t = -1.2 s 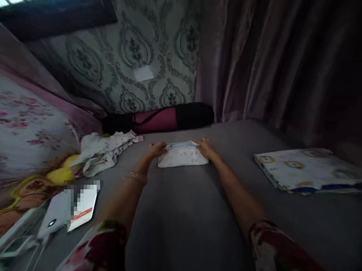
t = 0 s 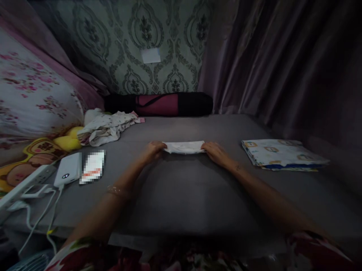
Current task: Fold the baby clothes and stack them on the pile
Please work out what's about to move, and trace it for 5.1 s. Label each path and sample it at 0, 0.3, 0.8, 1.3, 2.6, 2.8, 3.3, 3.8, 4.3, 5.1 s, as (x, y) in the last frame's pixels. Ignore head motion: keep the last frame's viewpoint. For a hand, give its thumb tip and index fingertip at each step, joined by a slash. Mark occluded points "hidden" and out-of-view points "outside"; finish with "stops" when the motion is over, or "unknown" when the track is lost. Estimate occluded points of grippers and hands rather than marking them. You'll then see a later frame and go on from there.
left hand: (161, 151)/(167, 148) (154, 161)/(166, 158) (178, 148)/(180, 141) (181, 151)/(181, 144) (167, 149)/(166, 144) (167, 149)/(165, 143) (159, 146)/(161, 142) (156, 147)/(158, 143) (156, 146)/(159, 143) (157, 144)/(161, 143)
right hand: (207, 150)/(201, 150) (210, 160)/(199, 158) (183, 149)/(181, 141) (183, 151)/(182, 143) (196, 149)/(198, 143) (195, 148)/(197, 143) (190, 148)/(190, 143) (177, 151)/(177, 144) (163, 150)/(165, 143) (158, 151)/(160, 144)

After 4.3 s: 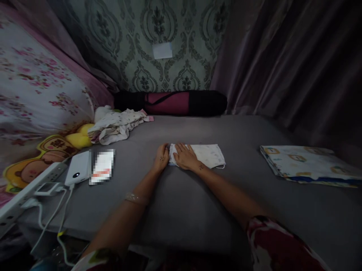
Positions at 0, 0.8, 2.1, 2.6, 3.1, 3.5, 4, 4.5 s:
white baby garment with blue trim: (196, 155) (196, 155) (194, 156) (212, 150) (301, 153) (330, 156) (314, 160) (310, 160)
left hand: (166, 148)/(169, 144) (168, 146)/(171, 145) (177, 153)/(171, 154) (199, 142)/(192, 138) (272, 143)/(269, 138) (296, 152)/(291, 143) (296, 160)/(290, 155) (295, 166)/(278, 156)
right hand: (174, 153)/(175, 145) (169, 154)/(170, 145) (213, 154)/(215, 155) (233, 152)/(232, 152) (336, 154)/(332, 152) unknown

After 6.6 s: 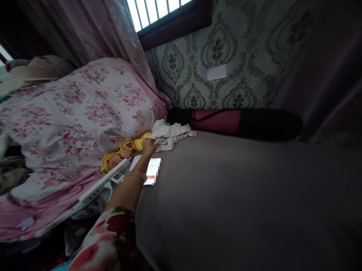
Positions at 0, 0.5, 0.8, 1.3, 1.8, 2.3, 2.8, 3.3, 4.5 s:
cream patterned long-sleeve baby shirt: (163, 133) (165, 133) (165, 131) (171, 131) (202, 141) (244, 174) (271, 193) (276, 206) (264, 198)
left hand: (157, 143)/(158, 141) (156, 143)/(157, 141) (155, 143)/(154, 137) (169, 126)/(168, 115) (202, 122)/(197, 110) (257, 142)/(257, 119) (247, 158)/(253, 145) (273, 172)/(271, 176) (246, 181)/(240, 176)

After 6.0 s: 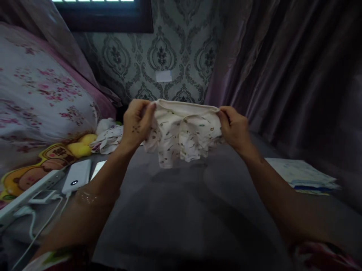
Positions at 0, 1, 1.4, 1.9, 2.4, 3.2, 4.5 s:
cream patterned long-sleeve baby shirt: (182, 132) (185, 137) (193, 137) (191, 137) (187, 146) (183, 183) (184, 162)
left hand: (158, 111)/(158, 113) (170, 111)/(167, 115) (176, 118)/(173, 121) (169, 115)/(172, 117) (156, 121)/(155, 116) (167, 151)/(167, 153) (180, 146)/(177, 143)
right hand: (217, 114)/(211, 115) (213, 114)/(209, 117) (213, 116)/(212, 121) (217, 117)/(213, 118) (224, 125)/(221, 123) (200, 153)/(201, 155) (189, 147)/(191, 142)

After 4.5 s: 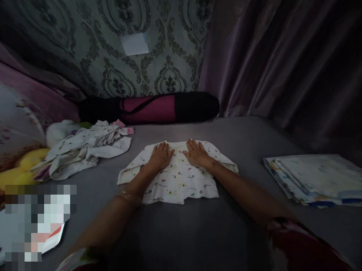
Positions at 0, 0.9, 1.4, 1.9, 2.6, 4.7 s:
cream patterned long-sleeve baby shirt: (180, 172) (177, 169) (178, 170) (178, 167) (174, 166) (178, 168)
left hand: (172, 151)/(168, 145) (211, 173)/(207, 171) (216, 179)/(210, 177) (196, 145)/(200, 142) (200, 142)/(200, 141) (134, 164)/(126, 161)
right hand: (184, 151)/(187, 142) (225, 170)/(224, 164) (249, 158)/(241, 152) (244, 159)/(242, 156) (249, 151)/(245, 146) (185, 150)/(190, 142)

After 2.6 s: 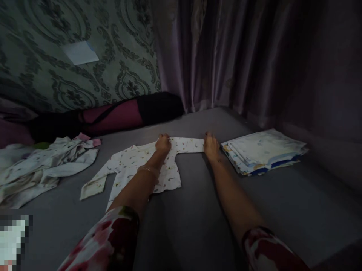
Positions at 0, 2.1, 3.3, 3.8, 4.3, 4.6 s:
cream patterned long-sleeve baby shirt: (144, 167) (149, 168) (146, 171) (153, 167) (155, 166) (156, 166)
left hand: (168, 140)/(169, 139) (100, 175)/(93, 174) (83, 180)/(87, 173) (81, 176)/(72, 176) unknown
right hand: (208, 139)/(206, 135) (152, 150)/(158, 141) (137, 151)/(138, 144) (118, 160)/(122, 152) stops

